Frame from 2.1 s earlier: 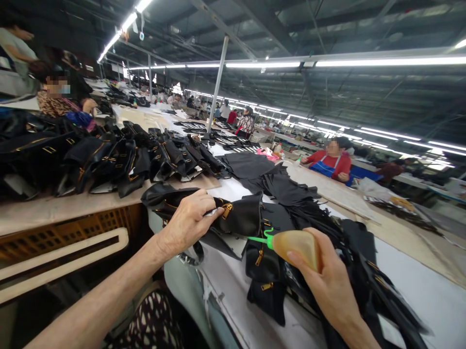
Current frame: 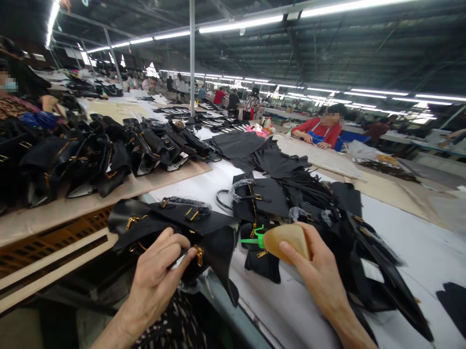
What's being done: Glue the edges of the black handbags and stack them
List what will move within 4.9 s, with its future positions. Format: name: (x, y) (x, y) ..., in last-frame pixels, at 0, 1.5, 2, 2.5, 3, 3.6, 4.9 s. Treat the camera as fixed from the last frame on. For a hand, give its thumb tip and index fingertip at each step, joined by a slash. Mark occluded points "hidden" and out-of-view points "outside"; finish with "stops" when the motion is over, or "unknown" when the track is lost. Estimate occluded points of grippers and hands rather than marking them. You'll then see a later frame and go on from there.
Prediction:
glue bottle with green nozzle: (284, 241) (287, 250) (283, 255) (282, 263) (279, 273) (272, 285) (275, 274)
black handbag with gold zipper: (178, 233) (188, 239) (187, 241) (189, 241) (190, 241) (195, 240) (185, 235)
left hand: (191, 249)/(181, 270) (197, 262)/(190, 280) (196, 266)/(189, 284) (197, 269)/(189, 283) (192, 270)/(185, 283) (192, 268)/(184, 284) (194, 254)/(186, 273)
right hand: (284, 239)/(290, 227) (282, 249)/(294, 235) (282, 252)/(289, 241) (283, 260)/(285, 252) (278, 267)/(280, 256) (272, 278)/(273, 266) (278, 268)/(281, 258)

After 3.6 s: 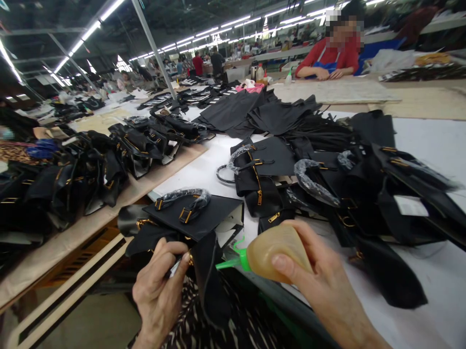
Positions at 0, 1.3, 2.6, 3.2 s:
glue bottle with green nozzle: (277, 255) (280, 242) (293, 227) (291, 231)
black handbag with gold zipper: (186, 229) (169, 227) stops
left hand: (187, 256)/(181, 273) (182, 245)/(178, 264) (185, 248)/(181, 265) (186, 247)/(181, 264)
right hand: (274, 249)/(277, 234) (281, 236)/(286, 223) (288, 222)/(302, 208) (288, 226)/(297, 213)

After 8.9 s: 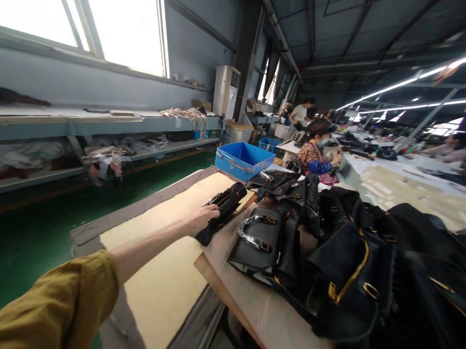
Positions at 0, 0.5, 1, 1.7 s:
black handbag with gold zipper: (222, 208) (215, 217) hidden hidden

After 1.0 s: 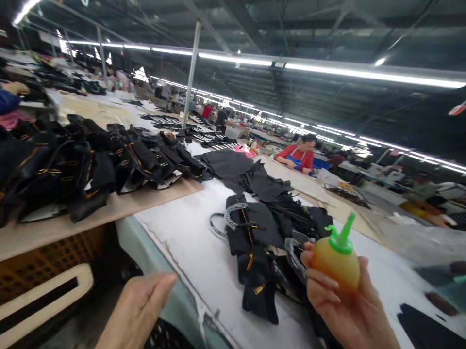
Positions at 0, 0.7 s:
glue bottle with green nozzle: (335, 264) (323, 272)
black handbag with gold zipper: (253, 226) (264, 223)
left hand: (186, 266)/(172, 296) (270, 248)/(259, 224)
right hand: (352, 259)/(309, 242) (333, 262)/(305, 258)

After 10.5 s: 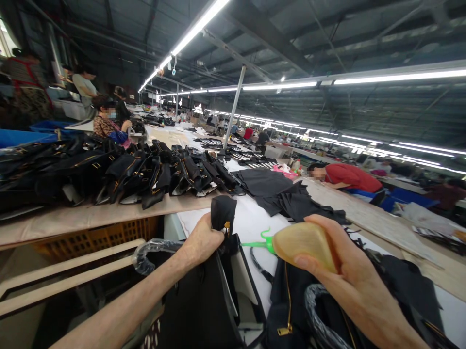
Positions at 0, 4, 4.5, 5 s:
glue bottle with green nozzle: (304, 246) hidden (322, 285) hidden
black handbag with gold zipper: (211, 291) (218, 237) (210, 240) (212, 239)
left hand: (221, 237)/(232, 227) (238, 246)/(243, 236) (230, 247)/(234, 255) (233, 247)/(235, 254)

